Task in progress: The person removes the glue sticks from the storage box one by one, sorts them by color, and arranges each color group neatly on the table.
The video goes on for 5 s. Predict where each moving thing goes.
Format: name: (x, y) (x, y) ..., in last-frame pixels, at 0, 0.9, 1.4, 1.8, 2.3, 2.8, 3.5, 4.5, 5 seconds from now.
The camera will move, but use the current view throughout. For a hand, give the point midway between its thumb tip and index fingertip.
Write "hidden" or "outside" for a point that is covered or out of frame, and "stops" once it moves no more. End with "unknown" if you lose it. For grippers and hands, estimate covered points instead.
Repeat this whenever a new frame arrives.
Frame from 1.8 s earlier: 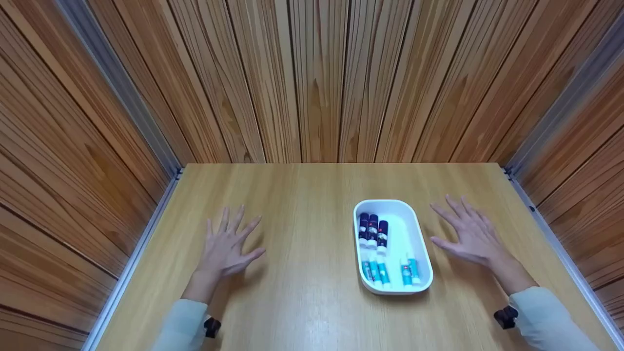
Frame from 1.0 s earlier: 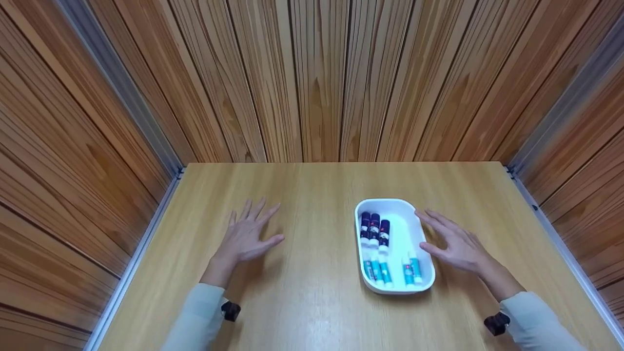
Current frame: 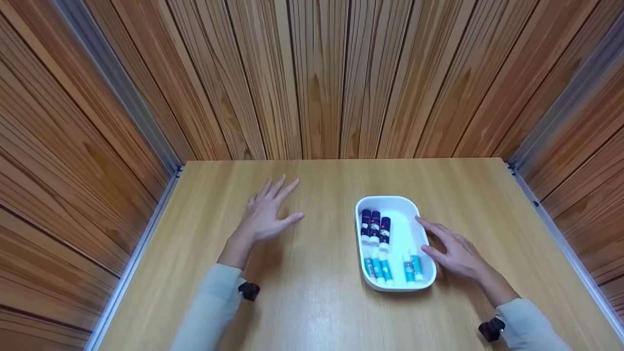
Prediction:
left hand: (306, 197) (321, 181) (344, 183) (363, 193) (380, 205) (392, 216) (403, 224) (397, 234) (402, 234)

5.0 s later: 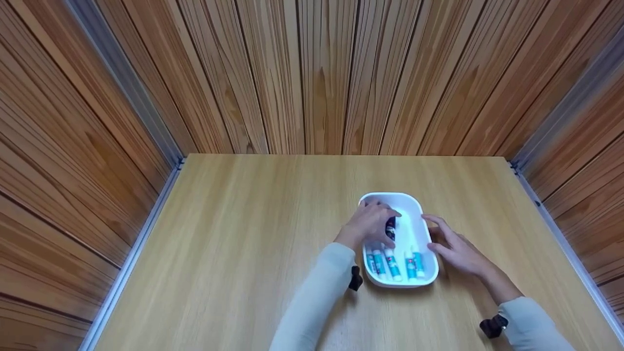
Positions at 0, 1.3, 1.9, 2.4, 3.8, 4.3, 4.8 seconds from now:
purple glue stick: (391, 229) (397, 232) (396, 230) (396, 226) (366, 206) (345, 204) (319, 208)
left hand: (405, 231) (404, 233) (405, 232) (406, 226) (375, 204) (353, 202) (327, 206)

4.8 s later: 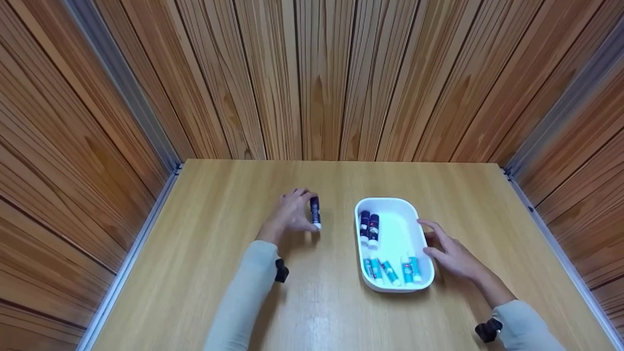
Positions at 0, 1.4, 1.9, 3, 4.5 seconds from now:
purple glue stick: (316, 213) (302, 218) stops
left hand: (323, 211) (310, 217) (308, 218) (317, 214) (382, 215)

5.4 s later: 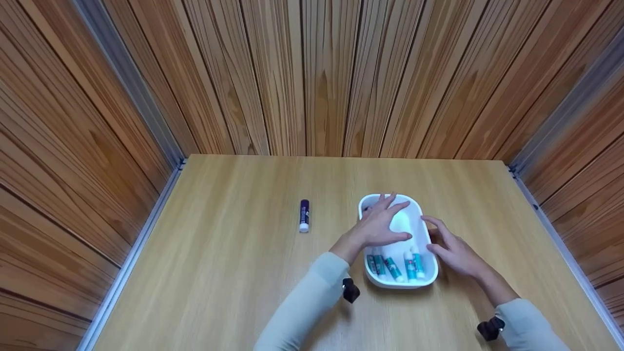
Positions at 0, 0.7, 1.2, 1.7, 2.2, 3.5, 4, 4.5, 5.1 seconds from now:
purple glue stick: hidden (369, 213) (370, 214) (397, 225) (398, 225) (397, 228) (398, 229) (399, 226) (402, 225)
left hand: (415, 220) (418, 223) (417, 222) (417, 222) (416, 224) (405, 228) (405, 230) (408, 228) (412, 226)

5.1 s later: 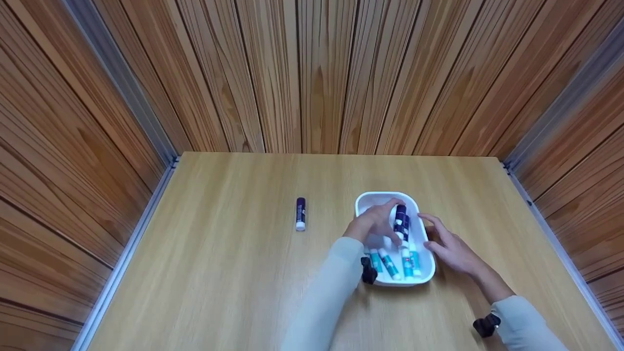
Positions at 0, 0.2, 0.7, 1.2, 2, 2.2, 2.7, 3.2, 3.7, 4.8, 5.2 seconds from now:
purple glue stick: (399, 222) (399, 222) (396, 213) (390, 204) (356, 195) (346, 194) (320, 197) (298, 199) (292, 209) stops
left hand: (409, 223) (409, 222) (405, 212) (399, 203) (362, 194) (352, 193) (326, 195) (305, 198) (298, 209) stops

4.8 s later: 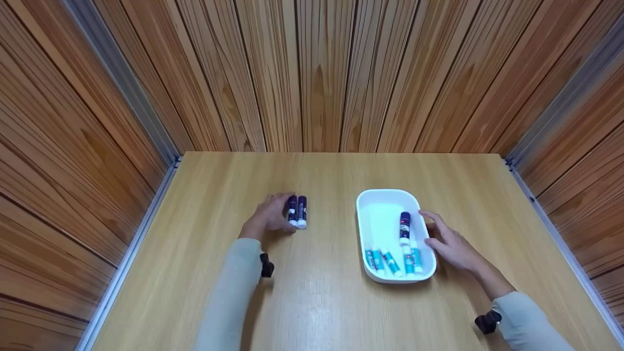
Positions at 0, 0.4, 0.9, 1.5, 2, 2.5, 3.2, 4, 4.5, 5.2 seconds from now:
left hand: (300, 211) (301, 211) (302, 210) (310, 202) (329, 199) (353, 199) (380, 205) (403, 211) (410, 216) (415, 223)

